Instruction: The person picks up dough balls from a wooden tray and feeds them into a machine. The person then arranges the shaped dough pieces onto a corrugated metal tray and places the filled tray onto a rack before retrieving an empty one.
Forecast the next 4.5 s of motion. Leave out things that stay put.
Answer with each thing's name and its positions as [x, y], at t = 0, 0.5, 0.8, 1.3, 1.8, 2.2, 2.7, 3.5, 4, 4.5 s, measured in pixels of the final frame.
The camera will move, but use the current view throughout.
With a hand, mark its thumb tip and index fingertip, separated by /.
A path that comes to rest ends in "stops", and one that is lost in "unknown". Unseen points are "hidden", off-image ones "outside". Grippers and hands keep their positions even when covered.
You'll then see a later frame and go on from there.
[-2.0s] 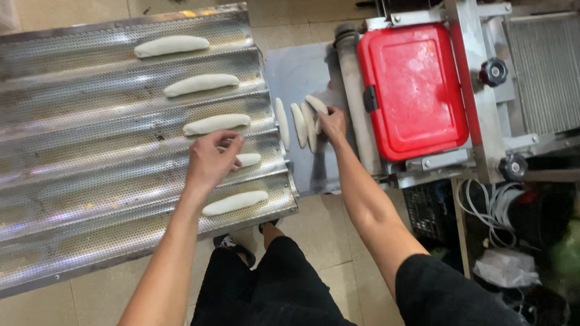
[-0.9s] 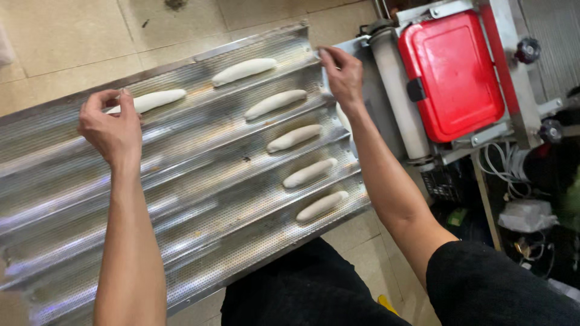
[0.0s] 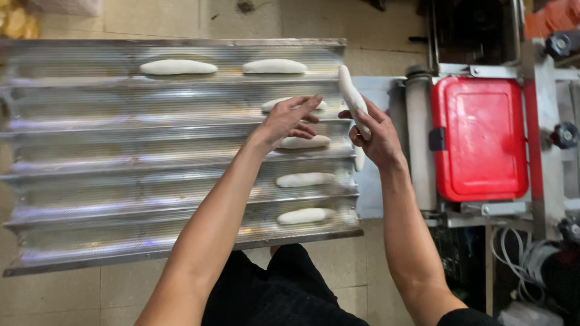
shaped dough roll: [353, 100] [128, 52] [112, 58] [104, 81] stops
shaped dough roll: hidden hidden hidden hidden [367, 144] [287, 116] [187, 106] stops
shaped dough roll: [347, 144] [347, 144] [347, 144] [347, 144] [347, 144] hidden hidden [339, 134] [302, 104] [117, 98]
left hand: [315, 101]/[316, 106] [107, 37]/[115, 41] [96, 53]/[85, 54] [261, 94]/[262, 91] [322, 120]/[324, 116] [287, 108]/[292, 110] [184, 118]/[166, 115] [318, 126]/[318, 122] [289, 97]/[294, 101] [107, 84]/[106, 88]
right hand: [359, 114]/[351, 96] [151, 58]/[144, 39] [148, 60]/[137, 46] [379, 115]/[381, 110] [368, 145]/[369, 143] [303, 129]/[301, 109] [262, 111]/[261, 100] [338, 145]/[343, 141] [304, 118]/[302, 118] [137, 109]/[132, 89]

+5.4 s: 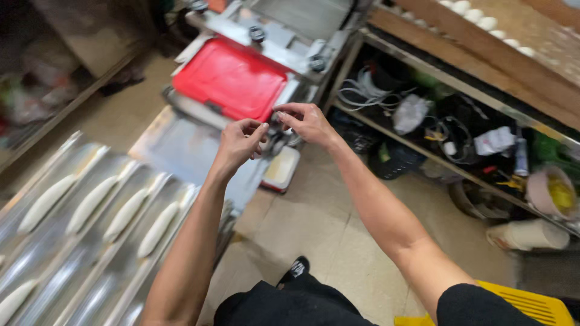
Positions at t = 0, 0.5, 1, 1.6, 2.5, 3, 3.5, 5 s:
white dough ball: hidden [526, 71] [526, 71] [535, 73] outside outside hidden hidden
white dough ball: hidden hidden [464, 23] [479, 1] outside outside outside hidden
white dough ball: hidden [467, 35] [467, 35] [467, 35] outside outside outside hidden
left hand: [266, 124]/[266, 129] [440, 86]/[434, 83] [472, 22]/[460, 20] [481, 10]/[482, 1] outside outside outside [412, 16]/[414, 11]
right hand: [282, 116]/[277, 110] [455, 86]/[450, 81] [530, 79]/[540, 72] [524, 82]/[527, 75] outside outside outside [482, 29]/[482, 27]

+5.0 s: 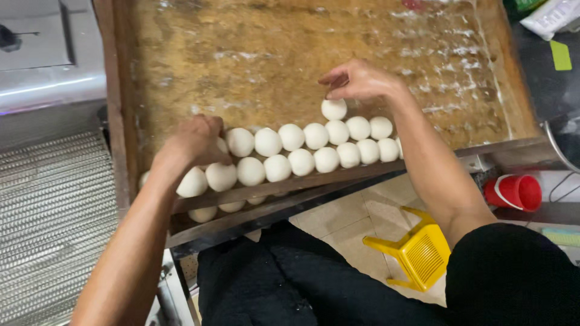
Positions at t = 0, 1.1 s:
white dough ball: [333, 108] [291, 51]
left hand: [228, 162]/[222, 135] [264, 147]/[258, 123]
right hand: [328, 97]/[321, 79] [295, 36]/[284, 40]

